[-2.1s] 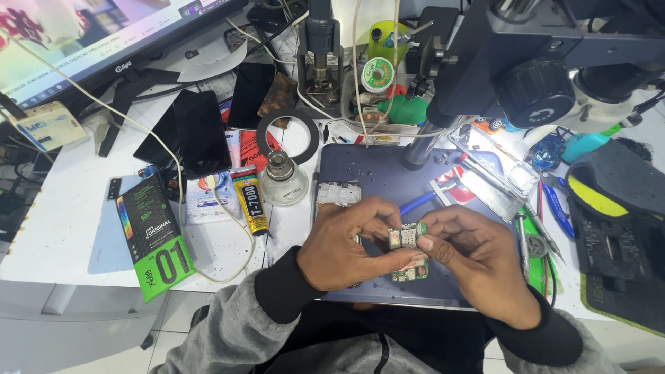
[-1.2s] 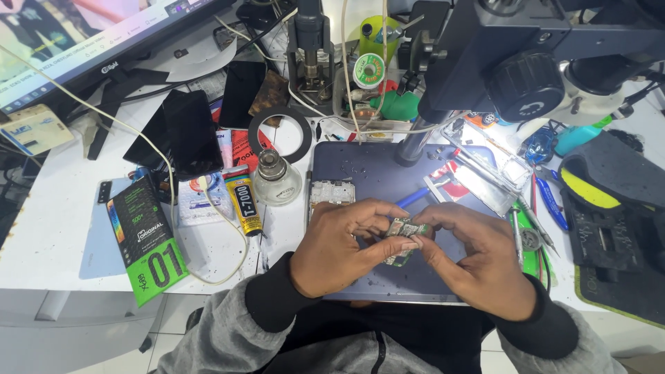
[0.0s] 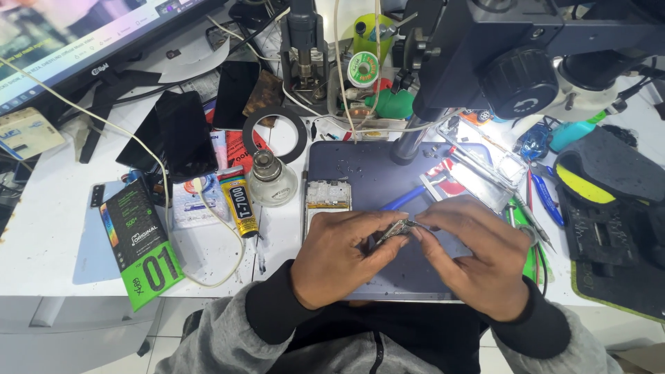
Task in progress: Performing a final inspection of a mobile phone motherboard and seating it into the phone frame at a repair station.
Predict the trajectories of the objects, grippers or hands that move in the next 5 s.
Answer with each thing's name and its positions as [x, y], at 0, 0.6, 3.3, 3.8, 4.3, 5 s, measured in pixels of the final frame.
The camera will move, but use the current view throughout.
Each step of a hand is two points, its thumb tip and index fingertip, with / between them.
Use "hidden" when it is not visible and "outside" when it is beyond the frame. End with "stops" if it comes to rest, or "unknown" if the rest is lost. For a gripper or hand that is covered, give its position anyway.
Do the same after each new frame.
green phone motherboard with copper foil: [393, 233] [396, 235] hidden hidden [361, 214] [390, 213]
left hand: [404, 239]/[406, 215] [411, 246]/[408, 222] [327, 166]/[323, 156] unknown

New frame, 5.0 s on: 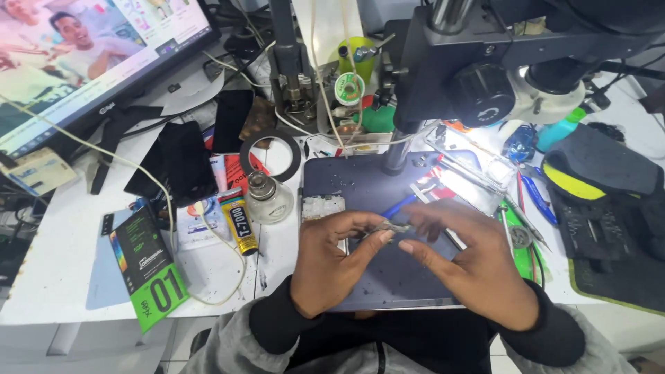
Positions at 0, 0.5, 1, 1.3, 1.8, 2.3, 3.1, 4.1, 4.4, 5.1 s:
left hand: [390, 234]/[388, 225] [382, 243]/[386, 214] [369, 220]/[372, 199] [369, 223]/[372, 201] [369, 222]/[370, 202] [369, 223]/[372, 204] [370, 225]/[373, 206] [370, 224]/[373, 205] [373, 224]/[374, 205] [392, 248]/[381, 209]
right hand: [403, 243]/[403, 214] [417, 233]/[413, 219] [412, 222]/[404, 195] [413, 223]/[403, 194] [414, 226]/[405, 200] [414, 225]/[404, 201] [414, 227]/[404, 201] [416, 228]/[405, 206] [417, 228]/[405, 204] [416, 224]/[405, 200]

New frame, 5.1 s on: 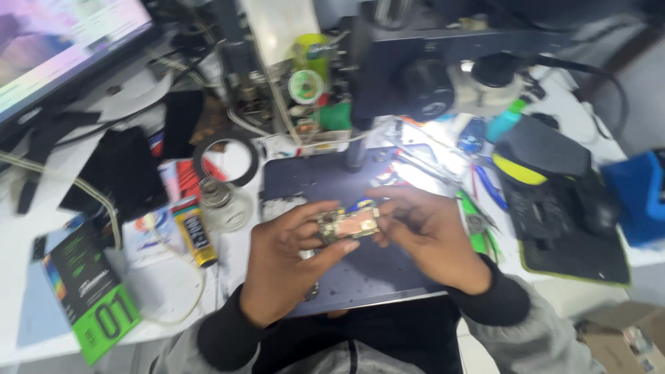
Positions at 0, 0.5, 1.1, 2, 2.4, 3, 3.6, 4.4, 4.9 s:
left hand: [355, 245]/[342, 207] [350, 241]/[335, 203] [353, 243]/[334, 200] [354, 248]/[336, 202] [352, 247]/[334, 198] [344, 246]/[334, 198] [342, 242]/[334, 198] [325, 225]/[329, 211] [321, 221]/[332, 210]
right hand: [377, 220]/[365, 196] [389, 205]/[375, 200] [392, 222]/[392, 181] [379, 233]/[370, 198] [379, 233]/[371, 198] [385, 220]/[387, 196] [385, 218]/[391, 193] [380, 226]/[385, 200] [378, 229]/[375, 204]

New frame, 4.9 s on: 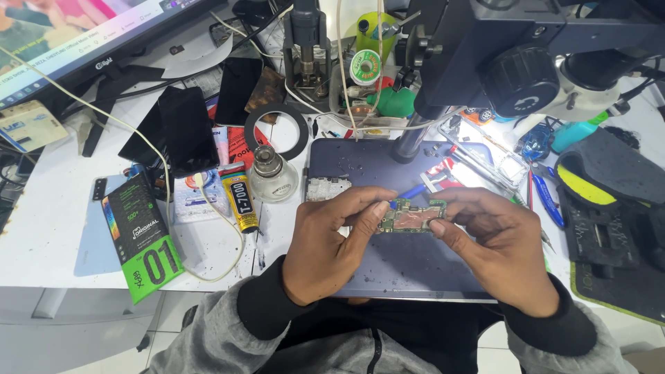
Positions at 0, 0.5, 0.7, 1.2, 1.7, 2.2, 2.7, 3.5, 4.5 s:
green phone motherboard with copper foil: [412, 217] [412, 215] [412, 214] [418, 214] [418, 215] [418, 215] [417, 216] [423, 205] [432, 203]
open phone frame with white battery: [327, 190] [327, 190] [327, 190] [327, 190] [327, 190] [327, 190] [327, 190] [327, 190] [330, 231]
left hand: [385, 207]/[395, 198] [408, 239]/[399, 190] [409, 238]/[395, 191] [387, 211]/[383, 243] [383, 216]/[381, 244] [385, 218]/[382, 236] [385, 217]/[383, 244] [373, 208]/[374, 174] [349, 232]/[302, 184]
right hand: [434, 225]/[435, 198] [440, 223]/[437, 184] [437, 225]/[438, 197] [451, 211]/[437, 214] [450, 211]/[437, 219] [450, 210]/[437, 219] [448, 210]/[436, 220] [456, 205]/[453, 190] [463, 198]/[466, 193]

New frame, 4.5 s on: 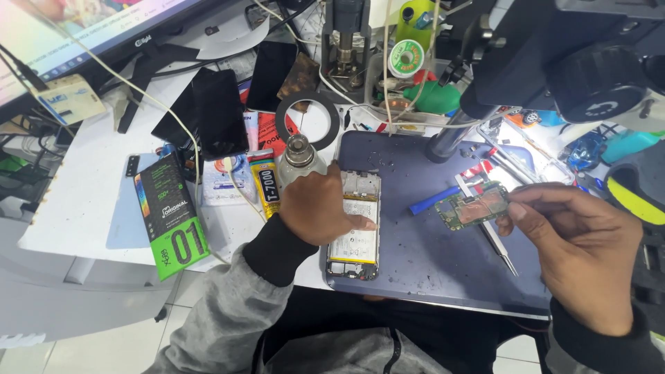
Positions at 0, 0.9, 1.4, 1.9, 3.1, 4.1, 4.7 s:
green phone motherboard with copper foil: [473, 208] [471, 209] [470, 208] [468, 210] [442, 241] stops
open phone frame with white battery: [355, 225] [366, 216] [368, 220] [372, 223] [388, 214] [452, 209] [459, 214]
left hand: [375, 229]/[330, 176] [378, 218]/[357, 161] [382, 222]/[359, 166] [389, 226]/[365, 170] [384, 208]/[387, 162] [424, 228]/[435, 201] [419, 232]/[439, 208]
right hand: [508, 205]/[513, 200] [501, 210]/[503, 205] [500, 209]/[502, 205] [499, 209]/[499, 204] [450, 220]/[448, 205] [454, 237]/[466, 225] [461, 244]/[462, 230]

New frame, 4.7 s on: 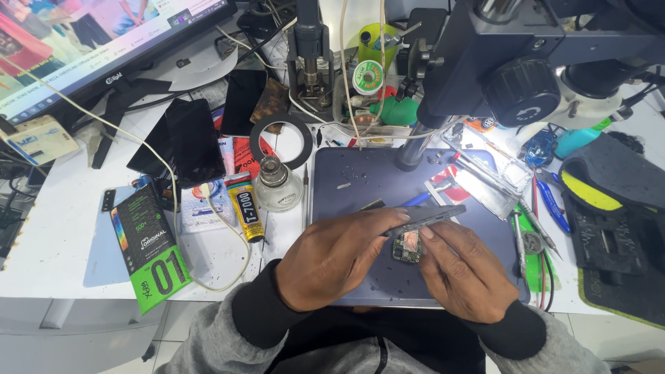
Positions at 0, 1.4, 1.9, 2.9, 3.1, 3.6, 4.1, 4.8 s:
open phone frame with white battery: [421, 218] [417, 215] [403, 218] [407, 210] [406, 211] [403, 214] stops
left hand: [385, 238]/[399, 215] [387, 235]/[396, 211] [390, 230]/[381, 192] [394, 228]/[395, 208] [394, 228]/[391, 208] [399, 230]/[387, 224] [399, 231]/[388, 223] [394, 221]/[395, 210]
right hand: [428, 246]/[425, 232] [429, 246]/[423, 228] [429, 245]/[423, 224] [418, 230]/[414, 198] [413, 235]/[411, 201] [413, 236]/[408, 207] [409, 238]/[406, 214] [405, 240]/[402, 211]

